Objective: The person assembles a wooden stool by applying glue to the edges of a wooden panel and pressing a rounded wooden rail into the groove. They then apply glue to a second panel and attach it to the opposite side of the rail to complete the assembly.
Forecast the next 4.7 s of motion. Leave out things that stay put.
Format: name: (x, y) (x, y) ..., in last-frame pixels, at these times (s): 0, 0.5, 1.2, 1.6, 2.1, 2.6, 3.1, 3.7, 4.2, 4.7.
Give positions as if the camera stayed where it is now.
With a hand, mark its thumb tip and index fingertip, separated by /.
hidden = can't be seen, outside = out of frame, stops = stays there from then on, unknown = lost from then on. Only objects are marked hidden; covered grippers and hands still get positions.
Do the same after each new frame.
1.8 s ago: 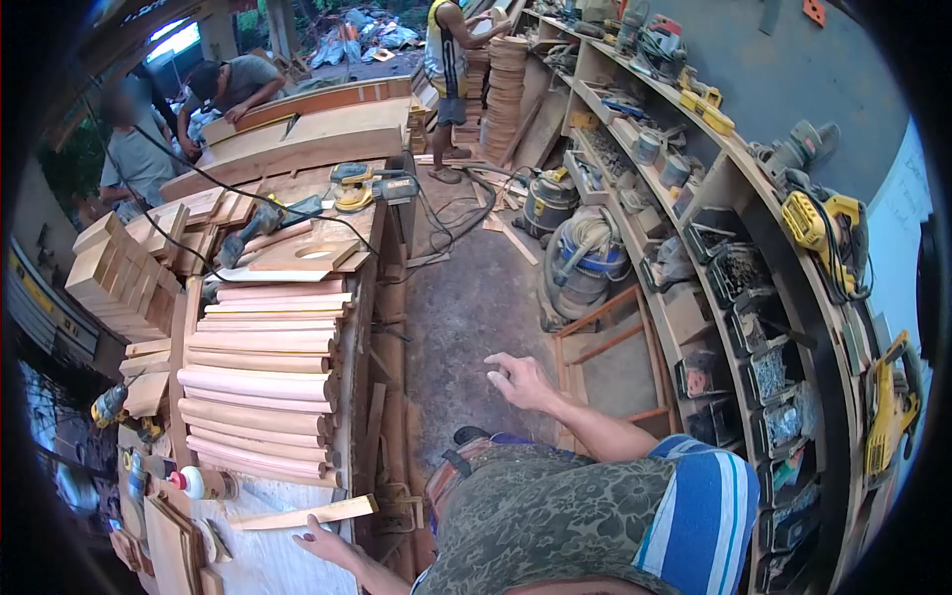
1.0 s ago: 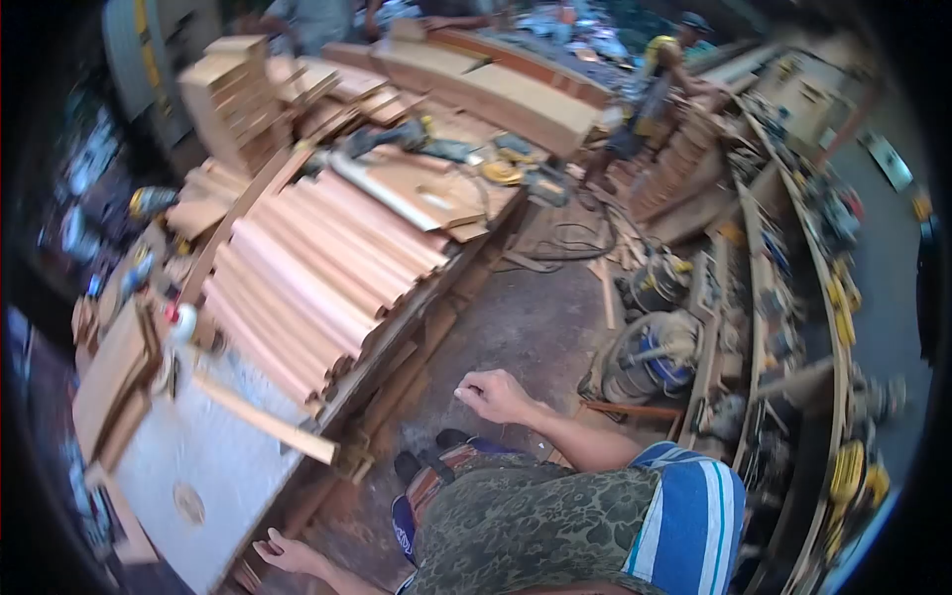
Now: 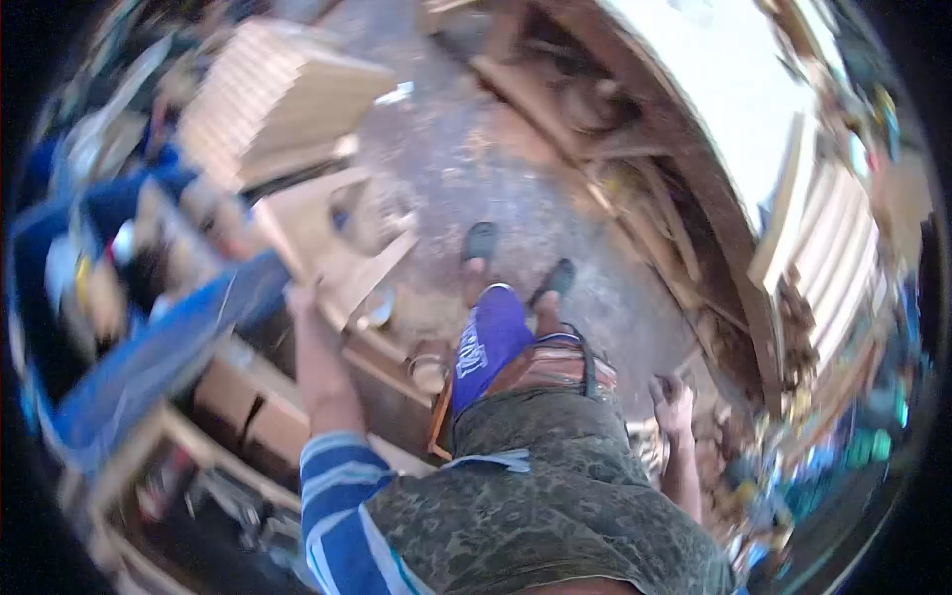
arched wooden panel with rounded rail: (320, 238) (332, 249) (503, 203) (635, 329) (716, 448) (722, 447) (777, 476) (757, 473) (742, 476) (721, 424)
left hand: (320, 275)/(299, 280) (325, 268)/(313, 273) (469, 255)/(477, 222) (621, 332)/(638, 316) (726, 457)/(740, 450) (741, 488)/(754, 479) (786, 487)/(803, 465) (785, 477)/(813, 437) (762, 491)/(802, 482) (769, 470)/(813, 456)
right hand: (653, 381)/(659, 376) (646, 408)/(654, 404) (615, 426)/(619, 420) (624, 422)/(624, 416) (653, 421)/(631, 398) (720, 442)/(728, 427) (751, 521)/(772, 502) (755, 496)/(754, 486) (738, 491)/(743, 473) (737, 461)/(737, 438)

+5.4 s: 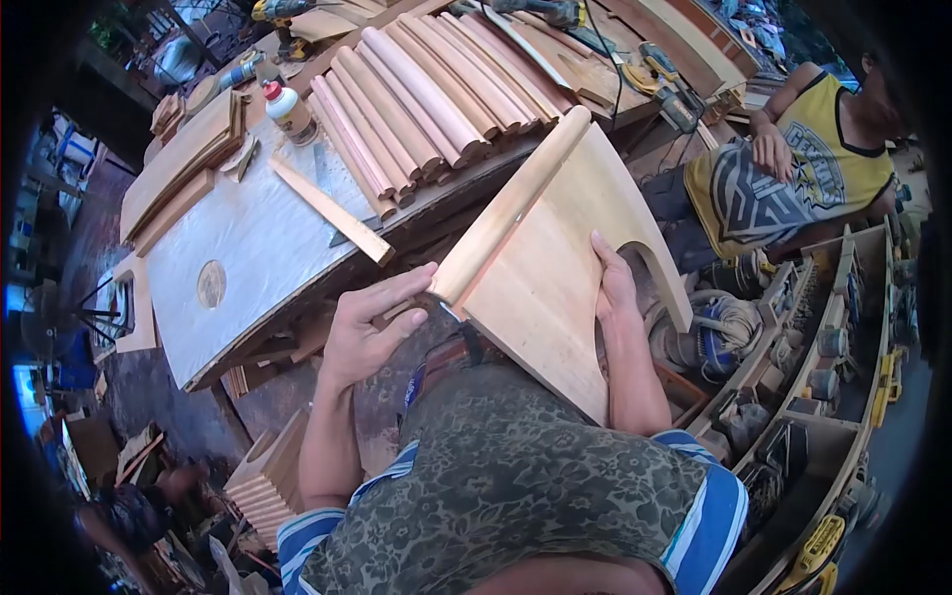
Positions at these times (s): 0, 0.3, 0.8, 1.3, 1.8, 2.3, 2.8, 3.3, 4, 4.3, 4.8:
arched wooden panel with rounded rail: (553, 256) (539, 252) (549, 163) (594, 107) (614, 92) (587, 121) (655, 210) (690, 205) (621, 232) (580, 233) hidden
left hand: (422, 316)/(430, 275) (396, 325)/(402, 286) (541, 323)/(501, 211) (555, 164)/(503, 84) (561, 139)/(519, 62) (518, 237)/(480, 169) (441, 325)/(433, 295) (472, 268)/(457, 258) (454, 312)/(441, 316) (433, 362)/(413, 363) (420, 372)/(405, 366)
right hand: (593, 233)/(573, 229) (580, 227)/(559, 221) (597, 170)/(574, 156) (589, 143)/(576, 122) (599, 127)/(587, 105) (639, 124)/(617, 98) (669, 175)/(655, 166) (678, 183)/(670, 169) (636, 288)/(633, 281) (633, 287)/(631, 284) (565, 206)/(547, 205)

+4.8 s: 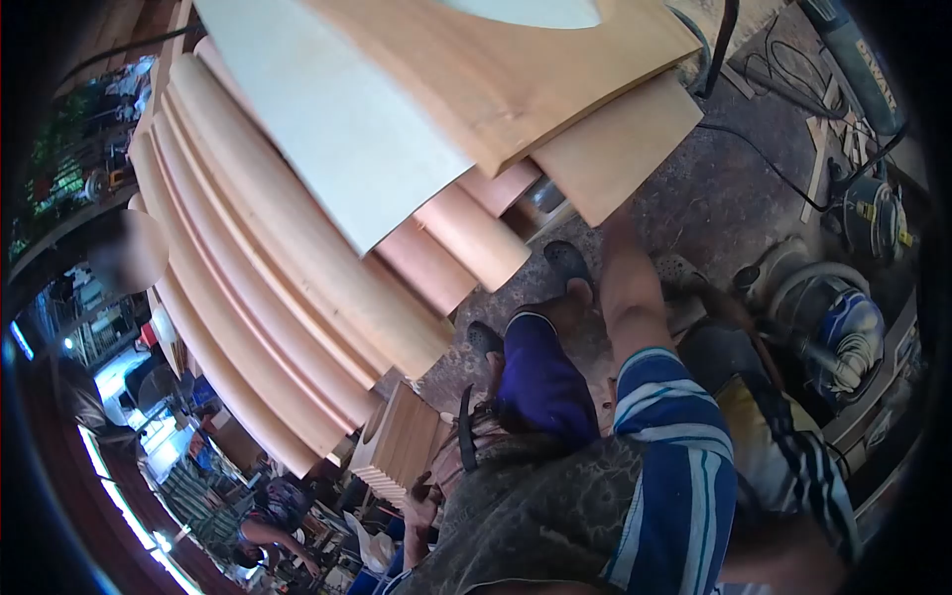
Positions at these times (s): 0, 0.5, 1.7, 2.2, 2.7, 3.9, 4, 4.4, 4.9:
left hand: (435, 490)/(426, 473) (421, 480)/(422, 475) (283, 439)/(267, 428) (300, 482)/(288, 475) (363, 480)/(368, 481) (362, 452)/(371, 458) (351, 452)/(361, 455) (345, 451)/(340, 461) (228, 410)/(217, 411)
right hand: (637, 170)/(610, 160) (637, 257)/(634, 265) (271, 450)/(246, 426) (266, 424)/(237, 404) (265, 419)/(238, 411) (271, 445)/(261, 435) stops

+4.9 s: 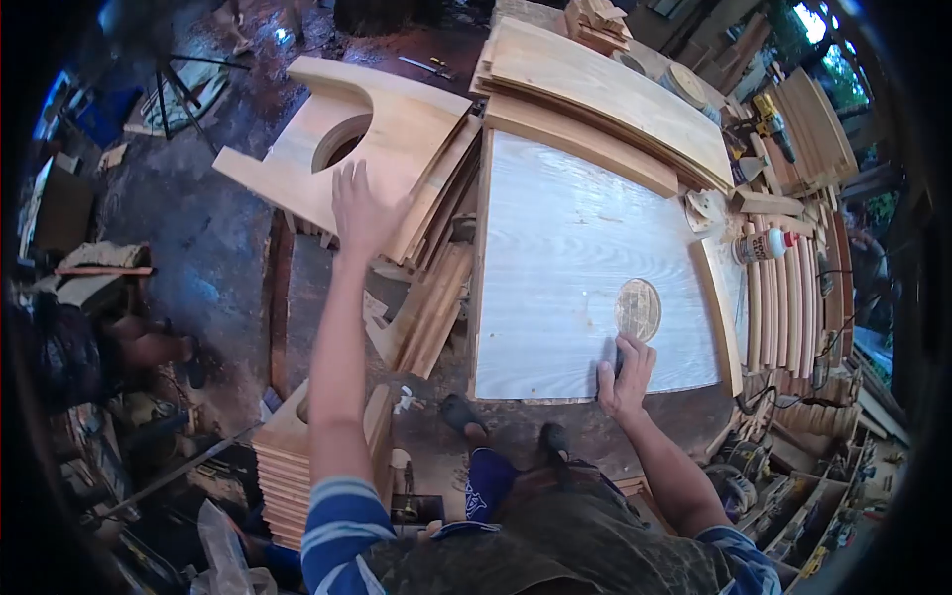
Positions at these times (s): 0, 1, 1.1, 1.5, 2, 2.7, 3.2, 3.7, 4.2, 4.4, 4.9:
arched wooden panel with grooved edge: (387, 156) (393, 145) (392, 148) (375, 177) (360, 193) (260, 347) (683, 539) (775, 426) (782, 397) (814, 426) (812, 430)
left hand: (404, 198)/(358, 162) (401, 213)/(390, 166) (391, 218)/(387, 173) (375, 247)/(373, 204) (332, 253)/(333, 246) (199, 445)/(194, 410) outside (823, 480)/(807, 452) (800, 449)/(838, 426) (804, 435)/(838, 418) (799, 443)/(841, 420)
right hand: (605, 364)/(621, 338) (606, 366)/(621, 344) (606, 365)/(621, 343) (606, 367)/(620, 345) (606, 366)/(620, 347) (607, 372)/(624, 350) (678, 485)/(737, 473) (712, 422)/(737, 407) (717, 424)/(745, 395) (786, 448)/(818, 418) (660, 461)/(659, 453)

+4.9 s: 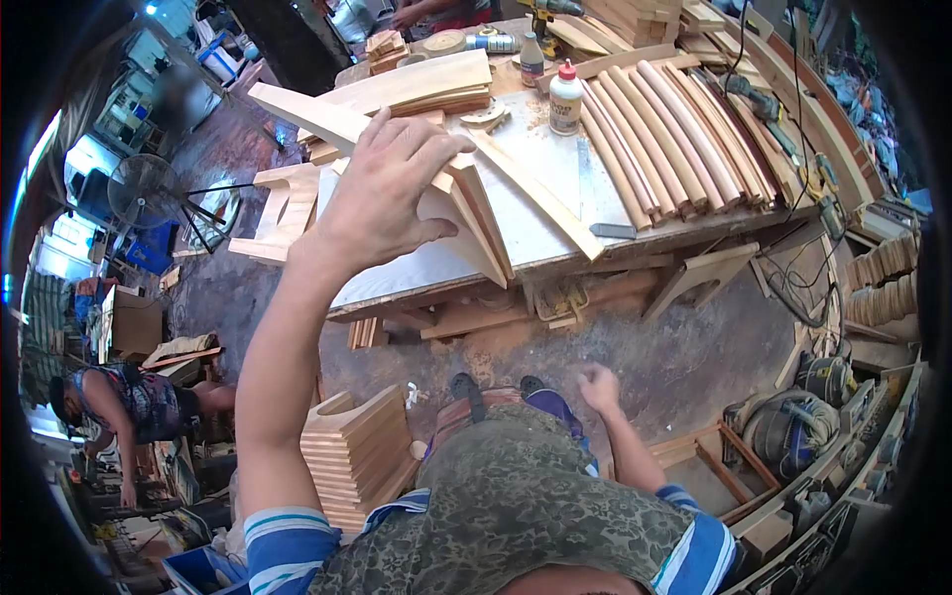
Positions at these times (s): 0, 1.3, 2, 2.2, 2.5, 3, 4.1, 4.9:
arched wooden panel with grooved edge: (439, 193) (401, 186) (381, 197) (365, 246) (340, 282) (259, 119) (171, 166) (159, 164)
white wood glue bottle with red cap: (565, 101) (565, 95) (603, 208) (615, 275) (683, 293) (794, 157) (98, 86) (102, 97)
left hand: (444, 220)/(465, 145) (378, 202)/(376, 178) (389, 205)/(382, 179) (364, 250)/(355, 231) (330, 279)/(329, 264) (189, 179)/(165, 155) (145, 162)/(143, 146) (141, 155)/(149, 140)
right hand: (582, 378)/(584, 370) (542, 110)/(582, 99) (601, 253)/(609, 209) (622, 316)/(651, 265) (728, 312)/(743, 266) (861, 155)/(826, 97) unknown

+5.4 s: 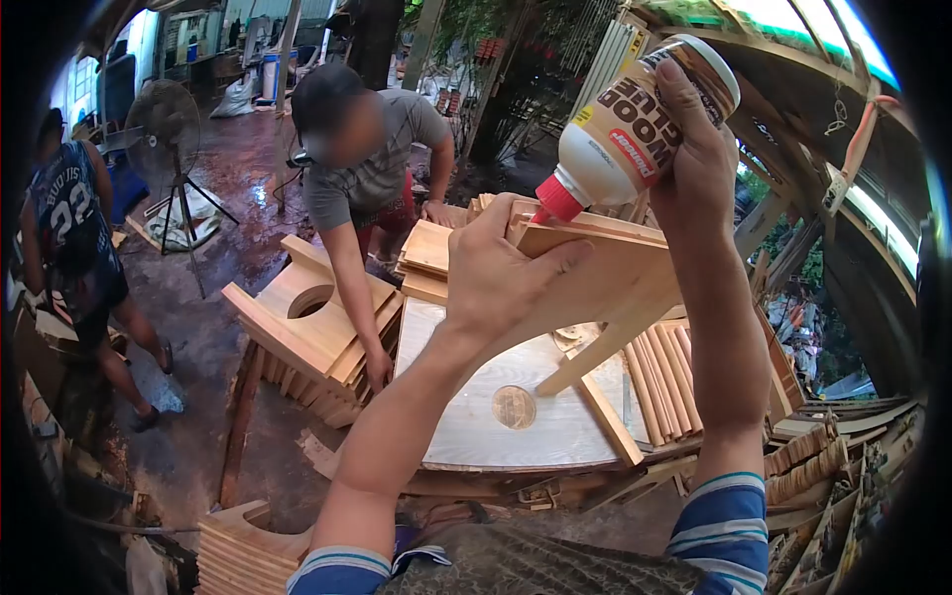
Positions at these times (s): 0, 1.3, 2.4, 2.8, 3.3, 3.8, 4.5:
arched wooden panel with grooved edge: (595, 283) (657, 394) (663, 371) (663, 370) (626, 321) (537, 246) (463, 257)
white wood glue bottle with red cap: (640, 126) (795, 334) (803, 309) (809, 305) (795, 325) (620, 358) (645, 335)
left hand: (585, 250)/(550, 222) (649, 455)/(580, 384) (618, 427)/(530, 343) (605, 430)/(523, 342) (560, 333)/(509, 280) (443, 185)/(425, 181) (455, 180)/(426, 169)
right hand: (668, 70)/(654, 64) (845, 326)/(834, 291) (833, 296)/(828, 281) (837, 311)/(828, 270) (823, 338)/(810, 308) (621, 365)/(618, 352) (613, 315)/(603, 312)

